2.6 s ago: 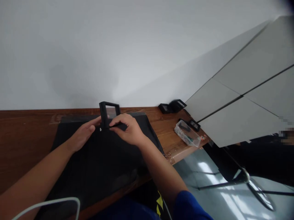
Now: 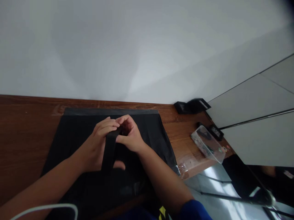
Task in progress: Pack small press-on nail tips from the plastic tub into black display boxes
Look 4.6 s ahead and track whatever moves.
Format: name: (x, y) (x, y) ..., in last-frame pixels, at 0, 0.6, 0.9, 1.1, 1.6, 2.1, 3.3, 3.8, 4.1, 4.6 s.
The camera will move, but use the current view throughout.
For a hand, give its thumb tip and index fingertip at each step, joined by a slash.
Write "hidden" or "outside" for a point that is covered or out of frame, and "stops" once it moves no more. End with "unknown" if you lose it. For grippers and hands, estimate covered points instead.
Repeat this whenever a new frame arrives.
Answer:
black hinged display box: (111, 149) (112, 142) (112, 140) (113, 141) (113, 144) (107, 135) (112, 147) (115, 134) (116, 137) (118, 129)
left hand: (123, 157)/(118, 128) (119, 155)/(116, 125) (118, 153)/(114, 123) (119, 157)/(117, 121) (121, 163)/(117, 124) (118, 141)/(104, 119) (117, 176)/(107, 141) (121, 148)/(113, 116) (120, 147)/(116, 119) (119, 144)/(115, 116)
right hand: (108, 146)/(118, 125) (109, 138)/(116, 128) (110, 135)/(113, 125) (111, 130)/(113, 124) (117, 129)/(117, 127) (122, 124)/(114, 120) (115, 172)/(106, 132) (114, 165)/(109, 115) (117, 149)/(111, 116) (114, 143)/(120, 109)

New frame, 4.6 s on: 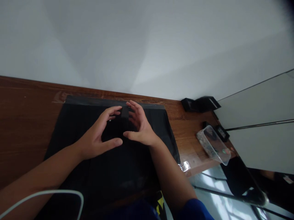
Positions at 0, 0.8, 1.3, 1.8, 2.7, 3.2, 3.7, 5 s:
black hinged display box: (124, 122) (123, 126) (124, 133) (124, 131) (125, 132) (126, 132) (118, 134) (125, 131)
left hand: (124, 139)/(122, 108) (120, 137)/(114, 144) (123, 143)/(119, 150) unknown
right hand: (120, 137)/(127, 101) (117, 152)/(123, 101) (124, 158)/(122, 115) (122, 154)/(115, 113) (127, 154)/(119, 116) (126, 156)/(116, 119) (114, 151)/(113, 118) (137, 136)/(125, 117)

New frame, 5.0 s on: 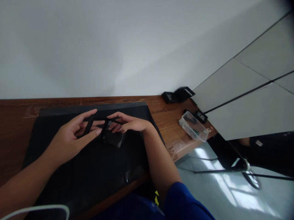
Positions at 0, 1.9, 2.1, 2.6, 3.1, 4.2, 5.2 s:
black hinged display box: (107, 130) (107, 133) (107, 133) (103, 133) (101, 136) stops
pale press-on nail tip: hidden hidden hidden (178, 117) (102, 136) (105, 135) (106, 134)
left hand: (102, 129)/(98, 110) (93, 122)/(87, 106) (95, 122)/(89, 109) (92, 119)/(91, 114) (98, 123)/(98, 119) (96, 123)/(98, 121) (95, 122)/(95, 119)
right hand: (119, 133)/(106, 118) (182, 126)/(180, 126) (183, 124)/(182, 124) (177, 116)/(177, 114) (102, 135)/(98, 136) (104, 138)/(102, 131) unknown

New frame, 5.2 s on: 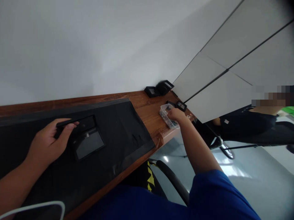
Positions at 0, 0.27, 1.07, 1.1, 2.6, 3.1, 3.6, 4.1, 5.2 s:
green press-on nail tip: hidden hidden (106, 136) (100, 139) (88, 145) (87, 143) hidden hidden hidden
left hand: (73, 124)/(74, 121) (72, 123)/(74, 121) (93, 147)/(74, 144) (94, 148)/(77, 145) (93, 143)/(91, 139) (88, 145)/(89, 141) (83, 141)/(83, 137) (82, 140)/(84, 137) (77, 139)/(82, 141)

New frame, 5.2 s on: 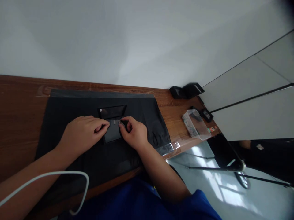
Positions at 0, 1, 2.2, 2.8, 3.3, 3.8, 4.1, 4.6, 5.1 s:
patterned press-on nail tip: hidden hidden hidden hidden hidden hidden hidden (140, 124) (110, 133)
left hand: (106, 125)/(107, 126) (106, 126)/(105, 128) (106, 126)/(107, 126) (108, 130)/(109, 128) (108, 131)/(107, 128) unknown
right hand: (120, 126)/(120, 121) (120, 125)/(118, 120) (116, 125)/(116, 122) (194, 117)/(190, 118) (190, 124)/(188, 120) (190, 122)/(189, 122) (198, 117)/(197, 117) (143, 125)/(141, 126) (103, 140)/(111, 136)

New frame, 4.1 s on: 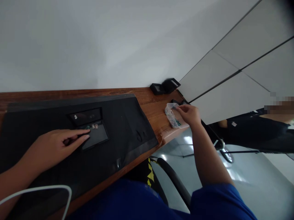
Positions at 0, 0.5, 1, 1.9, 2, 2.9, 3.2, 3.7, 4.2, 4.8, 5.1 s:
patterned press-on nail tip: hidden (119, 124) (84, 138) hidden hidden (105, 125) (103, 126) (102, 126) hidden hidden hidden
left hand: (87, 137)/(88, 134) (85, 135)/(88, 131) (85, 139)/(89, 133) (81, 131)/(85, 126) (79, 129)/(82, 125) (84, 131)/(85, 128) (85, 131)/(87, 127) stops
right hand: (176, 108)/(177, 108) (122, 124)/(120, 125) (73, 146)/(87, 141) (92, 131)/(100, 126) (99, 127)/(106, 124) (110, 129)/(103, 123) (109, 126)/(103, 125) (104, 127)/(100, 119) (97, 130)/(97, 121) (95, 131)/(97, 125) (96, 131)/(98, 130)

